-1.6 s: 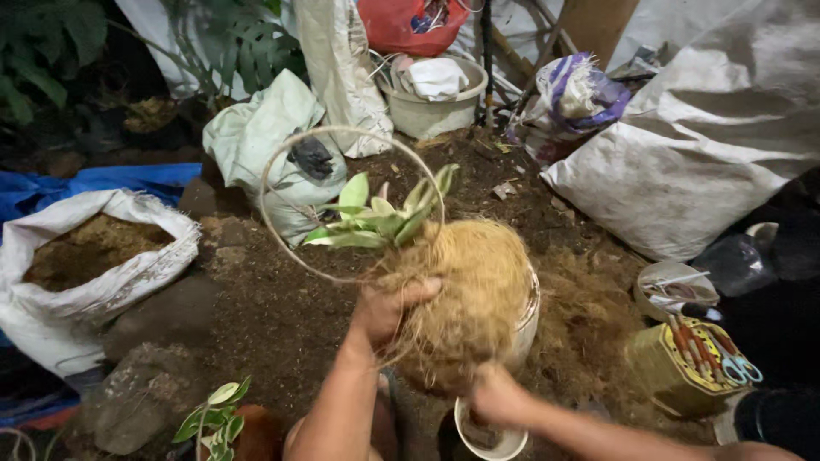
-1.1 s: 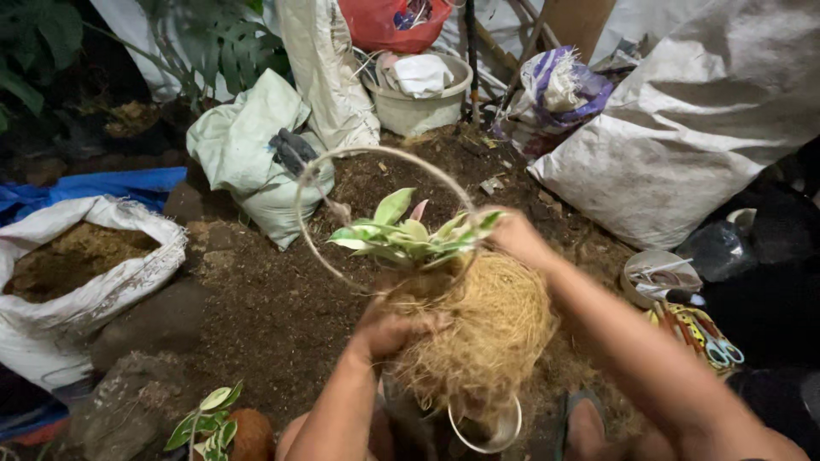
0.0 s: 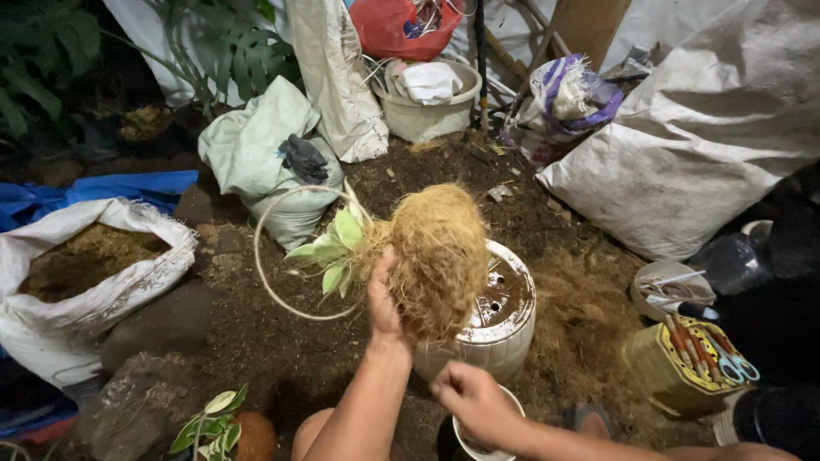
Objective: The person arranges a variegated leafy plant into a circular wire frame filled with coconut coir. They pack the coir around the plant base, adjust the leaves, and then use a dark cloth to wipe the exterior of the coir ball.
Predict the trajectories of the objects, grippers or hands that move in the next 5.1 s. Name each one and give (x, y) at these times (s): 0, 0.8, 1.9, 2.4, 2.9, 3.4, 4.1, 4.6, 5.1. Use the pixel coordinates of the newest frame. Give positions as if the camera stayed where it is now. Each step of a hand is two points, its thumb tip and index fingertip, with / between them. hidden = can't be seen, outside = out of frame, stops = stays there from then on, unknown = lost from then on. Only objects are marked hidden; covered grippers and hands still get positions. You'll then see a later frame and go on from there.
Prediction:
coir ball with variegated plant and wire hoop: (429, 260) (440, 290) (446, 330) (454, 314) (473, 359) (445, 338) (455, 304) (463, 309) (480, 320)
left hand: (392, 260)/(417, 249) (395, 307)/(401, 280) (433, 328)/(439, 284) (437, 312)/(436, 284) (440, 356)/(464, 307) (417, 330)/(434, 291) (453, 294)/(424, 275) (466, 294)/(433, 280) (483, 298)/(467, 291)
right hand: (438, 387)/(441, 386) (449, 433)/(444, 433) (497, 287)/(507, 283) (464, 449)/(456, 438) (489, 292)/(480, 289) (538, 364)/(531, 350) (493, 389)/(480, 377) (460, 364)/(454, 359) (506, 258)/(498, 248)

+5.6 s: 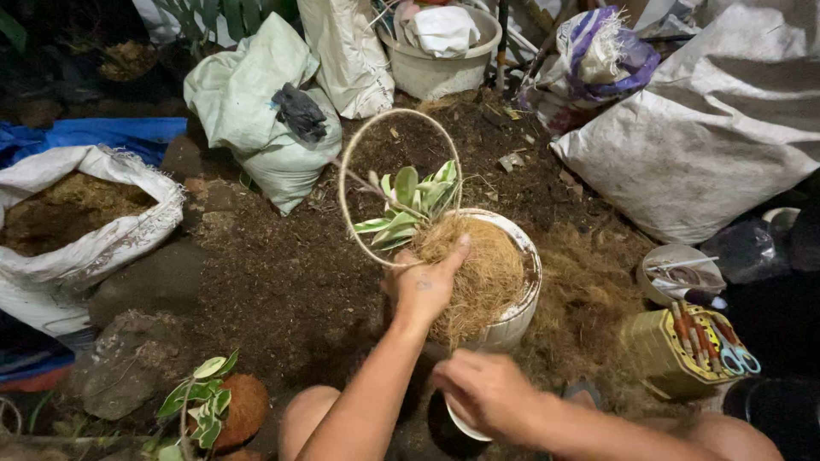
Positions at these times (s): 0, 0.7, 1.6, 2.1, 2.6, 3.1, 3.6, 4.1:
coir ball with variegated plant and wire hoop: (468, 269) (494, 301) (457, 269) (477, 304) (479, 341) (456, 320) (432, 280) (444, 281)
left hand: (467, 243)/(442, 269) (494, 280)/(459, 256) (445, 238)/(437, 234) (468, 287)/(448, 263) (453, 322)/(456, 242) (466, 304)/(462, 292) (407, 261)/(376, 204) (397, 267)/(405, 204)
right hand: (454, 389)/(448, 375) (488, 260)/(482, 265) (489, 424)/(483, 407) (519, 223)/(508, 221) (481, 257)/(472, 247) (519, 268)/(511, 281) (544, 274)/(540, 281) (591, 238)/(590, 245)

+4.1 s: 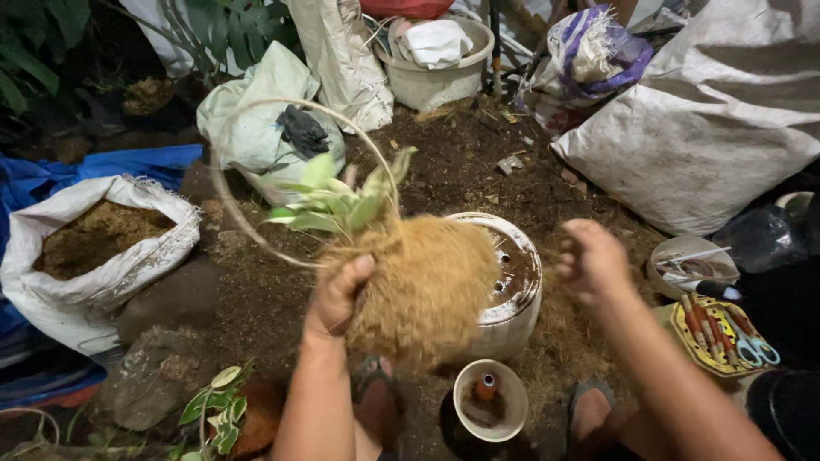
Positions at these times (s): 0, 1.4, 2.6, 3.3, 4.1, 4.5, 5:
coir ball with variegated plant and wire hoop: (416, 275) (495, 278) (487, 332) (452, 295) (451, 303) (436, 276) (447, 288)
left hand: (368, 265)/(377, 207) (458, 277)/(453, 225) (415, 263)/(455, 250) (378, 279)/(391, 266) (423, 289)/(430, 235) (419, 278)/(413, 218) (410, 273)/(422, 252)
right hand: (573, 227)/(572, 234) (597, 209)/(584, 214) (690, 64)/(687, 73) (495, 297)/(495, 297) (448, 258)/(443, 253) (480, 354)/(468, 340) (464, 313)/(461, 311)

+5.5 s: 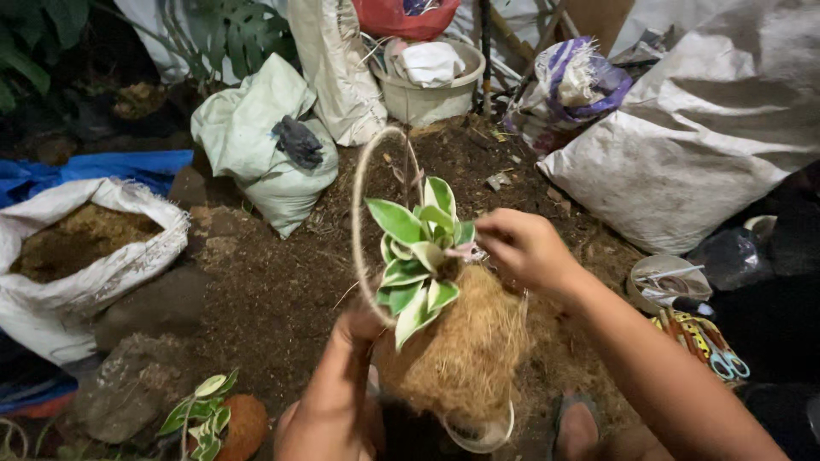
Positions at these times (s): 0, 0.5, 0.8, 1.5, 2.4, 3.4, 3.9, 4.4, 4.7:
coir ball with variegated plant and wire hoop: (455, 327) (447, 303) (464, 332) (461, 335) (494, 316) (466, 299) (475, 307) (459, 297) (472, 300)
left hand: (419, 287)/(438, 253) (397, 272)/(429, 238) (408, 293)/(451, 256) (393, 262)/(455, 250) (468, 311)/(466, 262) (450, 293)/(443, 255) (457, 293)/(455, 256) (463, 285)/(433, 258) (456, 280)/(446, 259)
right hand: (483, 243)/(474, 235) (475, 440)/(464, 425) (491, 233)/(484, 231) (516, 250)/(507, 249) (552, 260)/(543, 258) (484, 444)/(479, 433) (489, 260)/(485, 262) (502, 295)/(489, 288) (482, 273)/(481, 255)

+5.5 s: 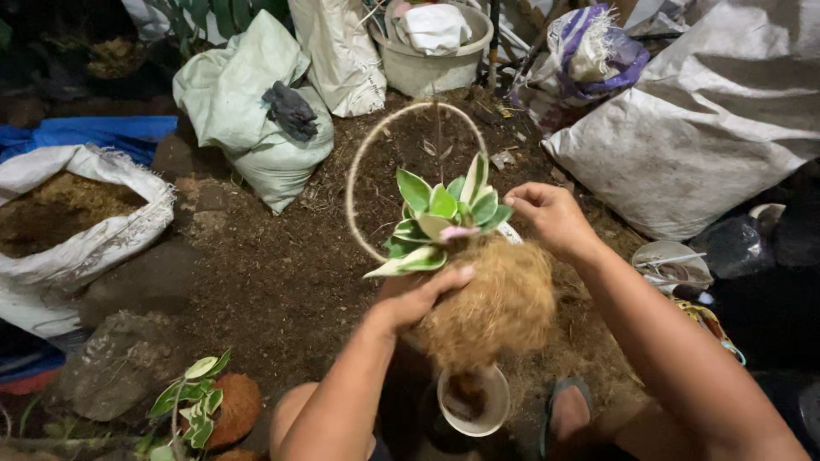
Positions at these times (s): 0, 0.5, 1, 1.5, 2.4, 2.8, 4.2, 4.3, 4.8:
coir ball with variegated plant and wire hoop: (484, 288) (474, 279) (485, 318) (484, 289) (484, 304) (495, 326) (465, 294) (479, 311) (454, 277)
left hand: (471, 274)/(462, 246) (427, 265)/(447, 218) (443, 299)/(452, 248) (459, 275)/(464, 228) (441, 281)/(453, 234) (456, 289)/(468, 270) (457, 273)/(450, 244) (459, 288)/(458, 255) (436, 247)/(430, 226)
right hand: (507, 198)/(501, 200) (459, 405)/(447, 395) (499, 229)/(489, 228) (530, 408)/(518, 396) (552, 397)/(539, 362) (545, 247)/(533, 249) (517, 300)/(513, 300) (527, 250)/(521, 250) (465, 394)/(458, 379)

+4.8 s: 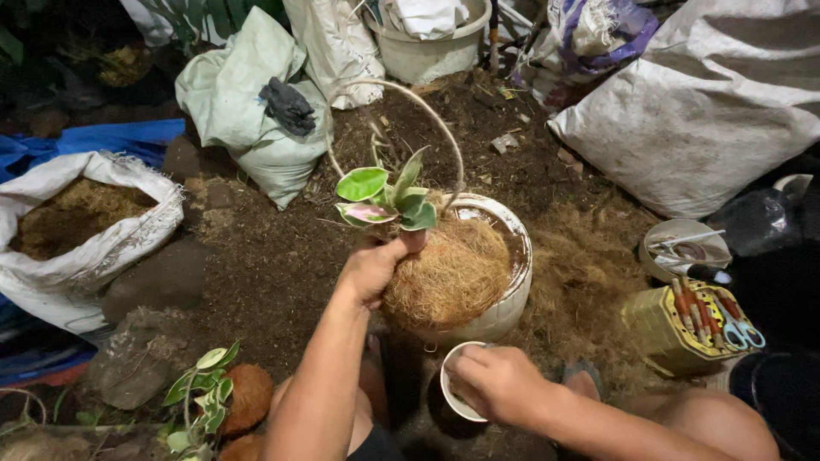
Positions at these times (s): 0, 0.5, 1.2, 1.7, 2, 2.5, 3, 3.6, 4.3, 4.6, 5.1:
coir ball with variegated plant and wire hoop: (445, 266) (473, 303) (468, 318) (450, 287) (459, 321) (455, 287) (461, 293) (452, 265) (403, 271) (401, 271) (408, 273)
scissors with light blue handles: (738, 330) (738, 330) (738, 330) (738, 330) (738, 330) (738, 330) (738, 330) (738, 330) (733, 324) (723, 326) (699, 319)
left hand: (424, 237)/(421, 216) (449, 269)/(451, 253) (416, 273)/(425, 263) (411, 264)/(416, 224) (414, 280)/(431, 251) (390, 289)/(407, 219) (408, 258)/(408, 239) (451, 259)/(439, 244) (376, 248)/(352, 236) (386, 255)/(368, 248) (399, 260)/(386, 253)
right hand: (462, 384)/(454, 369) (487, 269)/(475, 266) (477, 262)/(466, 261) (507, 370)/(496, 352) (493, 243)/(484, 243) (519, 385)/(502, 364) (459, 299)/(453, 291) (673, 329)/(675, 327) (735, 342)/(758, 328) (740, 327)/(746, 326) (718, 329)/(721, 333)

